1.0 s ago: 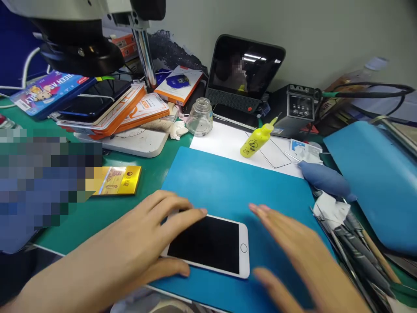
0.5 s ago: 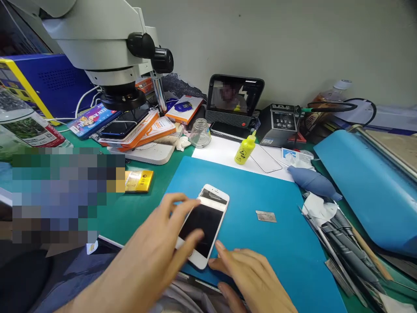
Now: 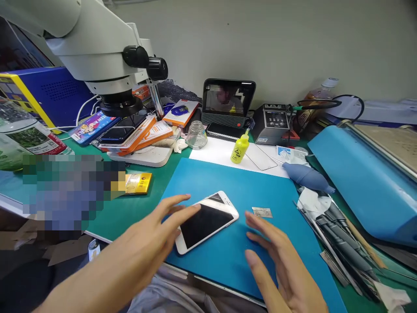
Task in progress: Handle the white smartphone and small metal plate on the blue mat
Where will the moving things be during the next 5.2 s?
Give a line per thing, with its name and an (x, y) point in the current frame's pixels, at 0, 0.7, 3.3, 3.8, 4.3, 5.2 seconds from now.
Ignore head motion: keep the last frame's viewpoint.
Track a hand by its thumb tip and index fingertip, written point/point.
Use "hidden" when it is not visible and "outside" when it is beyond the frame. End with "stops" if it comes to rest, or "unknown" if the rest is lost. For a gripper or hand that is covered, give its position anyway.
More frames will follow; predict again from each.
small thin metal plate: (262, 212) hidden hidden (233, 203) (235, 195) (222, 197)
left hand: (169, 226)/(197, 203) (180, 236)/(191, 201) unknown
right hand: (249, 249)/(250, 216) (229, 222)/(233, 191) unknown

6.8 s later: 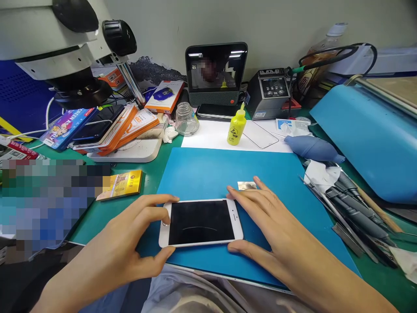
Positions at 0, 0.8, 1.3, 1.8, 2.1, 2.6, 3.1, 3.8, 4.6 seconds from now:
small thin metal plate: (247, 185) (247, 185) (247, 185) (247, 185) (247, 185) (247, 185) (247, 188) (259, 190) (261, 192)
left hand: (164, 234)/(169, 222) (188, 237)/(184, 209) (189, 236)/(180, 211) (192, 238)/(182, 212) (194, 240)/(181, 214) (195, 242)/(185, 212) (186, 245)/(186, 213) (189, 247)/(187, 206) (185, 245)/(179, 210)
right hand: (231, 239)/(230, 190) (234, 240)/(230, 192) (232, 239)/(228, 191) (231, 238)/(229, 190) (231, 238)/(228, 191) (251, 209)/(244, 178) (250, 184)/(249, 188) (268, 199)/(258, 187) (237, 238)/(233, 191)

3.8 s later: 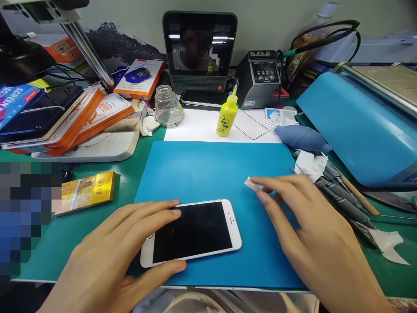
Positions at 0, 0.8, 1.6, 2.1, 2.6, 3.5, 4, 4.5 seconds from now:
white smartphone: (192, 232) (190, 234) (194, 231) (188, 224) (226, 231) (220, 242) (224, 244) (224, 241)
left hand: (178, 262)/(174, 212) (173, 263)/(164, 218) (180, 255)/(176, 206) (171, 238)/(175, 190) (151, 277)/(191, 286) (186, 259)/(207, 206) (188, 257)/(201, 214) (189, 252)/(200, 209)
right hand: (266, 196)/(253, 183) (234, 244)/(228, 190) (235, 243)/(230, 191) (242, 217)/(246, 172) (218, 258)/(242, 197) (247, 263)/(227, 214) (260, 266)/(253, 204) (265, 258)/(255, 205)

